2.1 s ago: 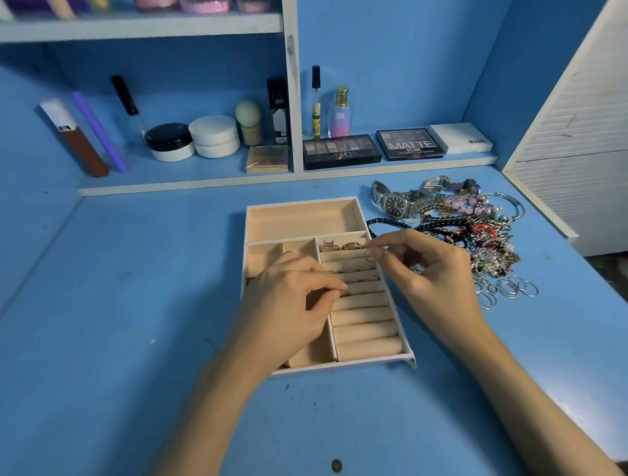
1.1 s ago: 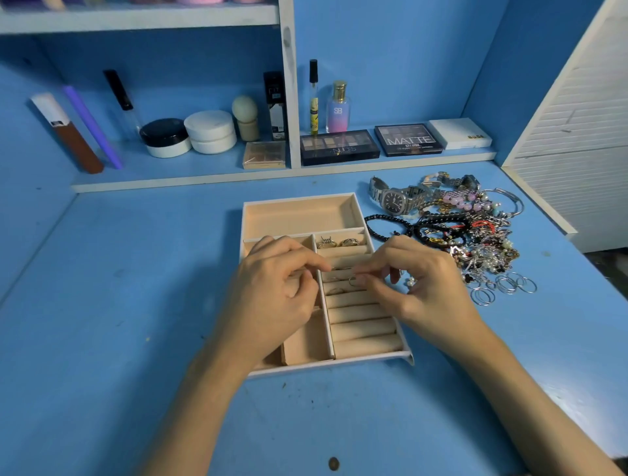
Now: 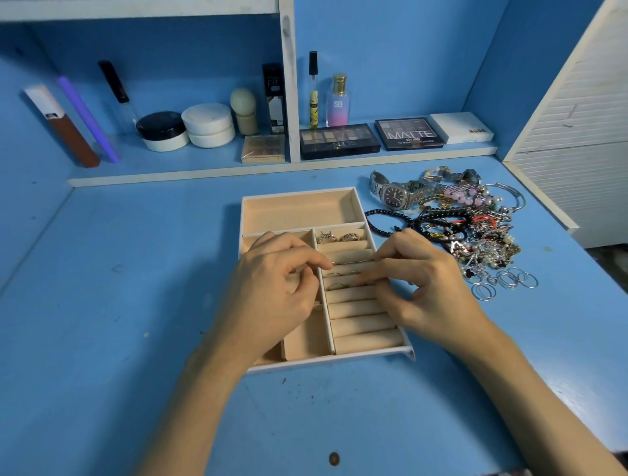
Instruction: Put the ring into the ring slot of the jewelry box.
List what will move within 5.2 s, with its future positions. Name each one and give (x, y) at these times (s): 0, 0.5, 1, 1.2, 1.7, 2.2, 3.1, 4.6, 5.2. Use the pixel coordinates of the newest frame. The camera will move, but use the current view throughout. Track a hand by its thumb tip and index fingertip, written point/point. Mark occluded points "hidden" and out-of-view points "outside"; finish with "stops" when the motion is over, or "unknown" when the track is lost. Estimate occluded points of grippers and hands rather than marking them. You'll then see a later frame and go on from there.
thin metal ring: hidden hidden hidden hidden (468, 298) (465, 297) (452, 269) (332, 271) (341, 279)
thin metal ring: hidden hidden hidden hidden hidden hidden (466, 277) (374, 277) (372, 279)
left hand: (306, 267)/(330, 268) (313, 265)/(337, 265) (456, 280)/(462, 276) (505, 287)/(498, 282) (489, 291)/(479, 279) (478, 298)/(477, 285) (460, 260)/(458, 259) (338, 271)/(337, 266) (345, 278)/(345, 274)
right hand: (377, 272)/(354, 277) (395, 253)/(369, 254) (505, 240)/(483, 235) (520, 244)/(495, 235) (509, 252)/(486, 248) (510, 257)/(481, 250) (466, 280)/(466, 283) (384, 271)/(381, 277) (377, 276)/(375, 280)

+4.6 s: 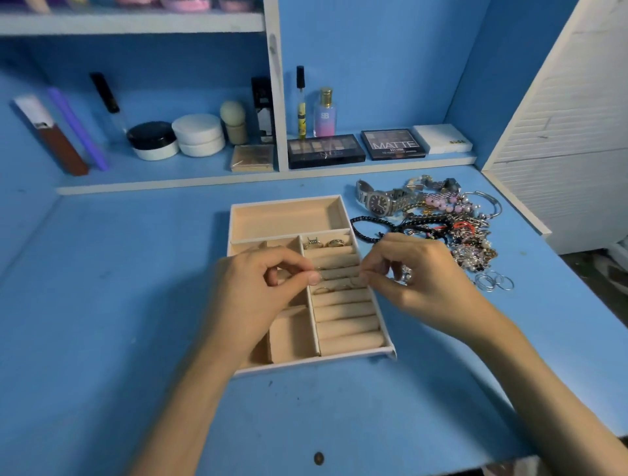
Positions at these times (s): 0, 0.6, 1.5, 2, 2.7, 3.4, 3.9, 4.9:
thin metal ring: (316, 276) (325, 284) (328, 301) (327, 303) (320, 304) (313, 306) stops
thin silver ring: hidden hidden hidden hidden hidden (473, 282) (477, 282) (486, 278)
thin silver ring: hidden hidden hidden hidden hidden (488, 284) (486, 279) (508, 246)
left hand: (322, 276)/(320, 271) (328, 282)/(328, 278) (332, 297)/(335, 296) (332, 290)/(346, 288) (343, 284)/(353, 281) (476, 278)/(482, 272) (479, 275)/(485, 272) (501, 276)/(486, 270)
right hand: (366, 275)/(364, 281) (360, 280)/(358, 285) (380, 239)/(373, 249) (380, 240)/(372, 250) (383, 240)/(376, 247) (494, 284)/(488, 268) (478, 282)/(481, 273) (511, 240)/(504, 248)

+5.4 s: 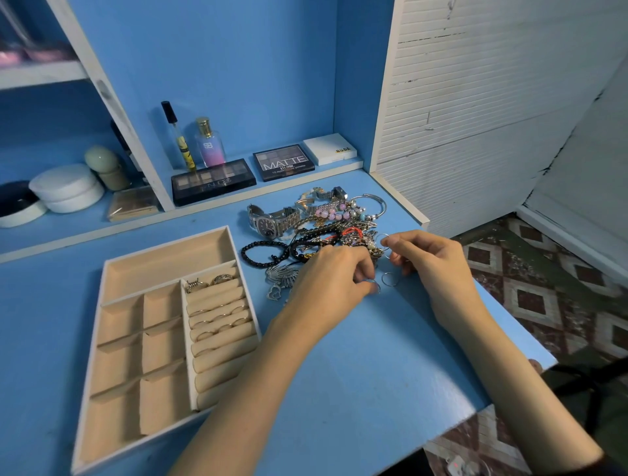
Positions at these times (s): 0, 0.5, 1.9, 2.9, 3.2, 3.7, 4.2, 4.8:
thin silver ring: (374, 283) (340, 259) (228, 338) hidden hidden hidden hidden hidden
thin silver ring: (386, 245) (372, 249) (264, 277) (248, 291) (239, 298) (232, 330) (233, 337) (240, 337)
thin silver ring: hidden hidden hidden (242, 293) (224, 303) (187, 312) stops
left hand: (382, 283)/(375, 276) (342, 254)/(342, 252) (229, 336)/(239, 324) (246, 297)/(247, 284) (227, 302)/(230, 294) (188, 306)/(187, 303) (190, 307)/(190, 306) (191, 309)/(191, 307)
right hand: (387, 240)/(382, 247) (372, 244)/(367, 252) (270, 274)/(265, 278) (254, 292)/(249, 289) (248, 297)/(240, 293) (231, 327)/(227, 319) (244, 329)/(227, 321) (247, 329)/(248, 337)

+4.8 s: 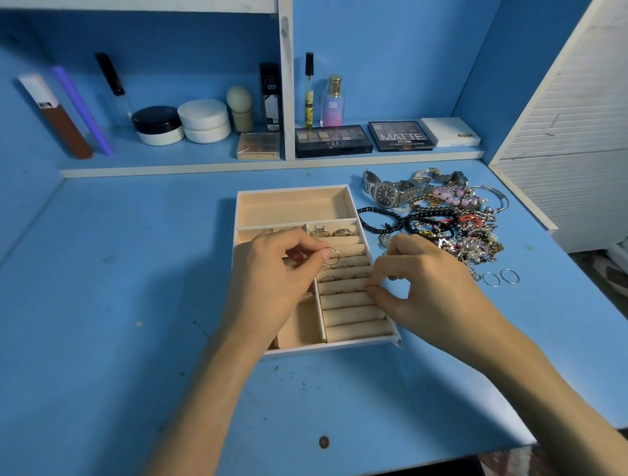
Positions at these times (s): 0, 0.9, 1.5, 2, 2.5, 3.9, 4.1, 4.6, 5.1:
thin silver ring: (331, 256) (333, 299) (336, 305) (334, 306) hidden hidden hidden hidden hidden
thin silver ring: (491, 280) (491, 280) (491, 280) (491, 280) hidden (496, 277) (500, 275) (477, 249) (382, 249)
thin silver ring: hidden hidden hidden hidden hidden (462, 271) (464, 272) (434, 279) (360, 286)
left hand: (332, 250)/(335, 248) (328, 294)/(326, 299) (333, 305)/(344, 298) (340, 294)/(350, 296) (379, 273)/(384, 268) (475, 273)/(468, 258) (477, 272)/(473, 258) (445, 274)/(445, 271) (369, 282)/(377, 282)
right hand: (371, 283)/(372, 291) (369, 244)/(371, 255) (385, 236)/(382, 247) (392, 235)/(389, 246) (442, 221)/(439, 231) (485, 284)/(492, 270) (494, 281)/(496, 276) (472, 252)/(475, 248) (377, 248)/(376, 249)

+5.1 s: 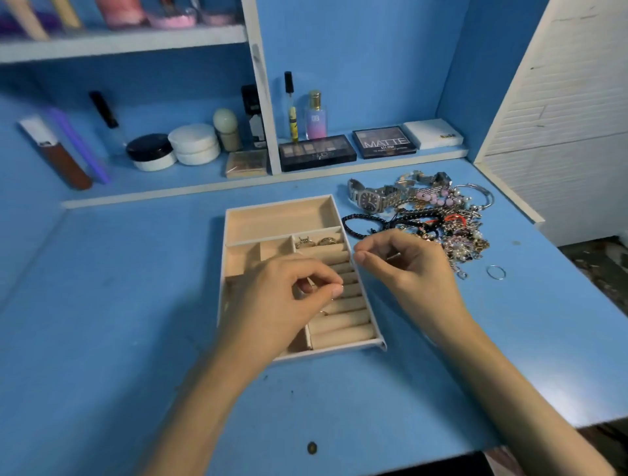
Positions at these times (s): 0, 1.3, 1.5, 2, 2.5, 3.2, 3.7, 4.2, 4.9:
thin silver ring: (357, 256) (363, 268) (361, 272) (349, 306) (350, 309) (350, 309) hidden hidden hidden
thin silver ring: (337, 293) (334, 311) stops
left hand: (346, 289)/(351, 289) (330, 309)/(342, 313) (332, 304)/(342, 303) (301, 280)/(320, 271) (304, 283)/(323, 273) (304, 284)/(323, 272) (420, 259)/(434, 260) (444, 252)/(460, 255) (421, 245)/(438, 246)
right hand: (355, 255)/(353, 257) (362, 261)/(361, 263) (357, 268)/(360, 269) (350, 302)/(348, 304) (351, 296)/(344, 288) (352, 288)/(346, 266) (462, 254)/(456, 245) (486, 273)/(500, 268) (482, 274)/(484, 264)

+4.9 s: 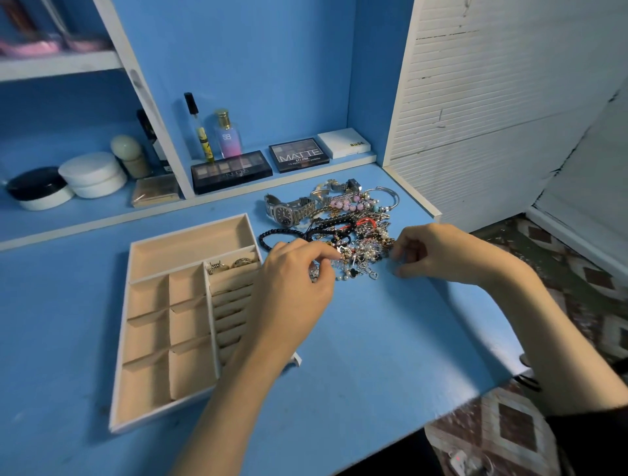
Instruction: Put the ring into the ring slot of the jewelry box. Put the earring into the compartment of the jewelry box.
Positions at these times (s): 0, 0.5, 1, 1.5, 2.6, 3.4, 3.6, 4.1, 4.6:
large thin silver ring: (397, 269) (354, 272) (237, 347) (239, 353) (252, 350) stops
silver claw-shaped earring: hidden (294, 260) (294, 260) (294, 260) (294, 260) (294, 260) (292, 261) (290, 261) (147, 287)
silver claw-shaped earring: hidden (308, 262) (308, 262) (308, 262) (308, 262) (308, 262) (305, 254) (315, 230) (259, 235)
left hand: (327, 254)/(343, 252) (253, 275)/(276, 267) (201, 306)/(228, 294) (198, 310)/(222, 294) (214, 304)/(234, 293) (280, 243)/(287, 228) (287, 249)/(291, 238) (288, 241)/(281, 246) (137, 275)/(137, 279)
right hand: (391, 272)/(393, 262) (357, 282)/(352, 270) (250, 345)/(233, 347) (254, 346)/(240, 348) (305, 240)/(304, 245) (308, 249)/(306, 247) (315, 237)/(316, 240) (322, 218)/(322, 222) (263, 227)/(260, 228)

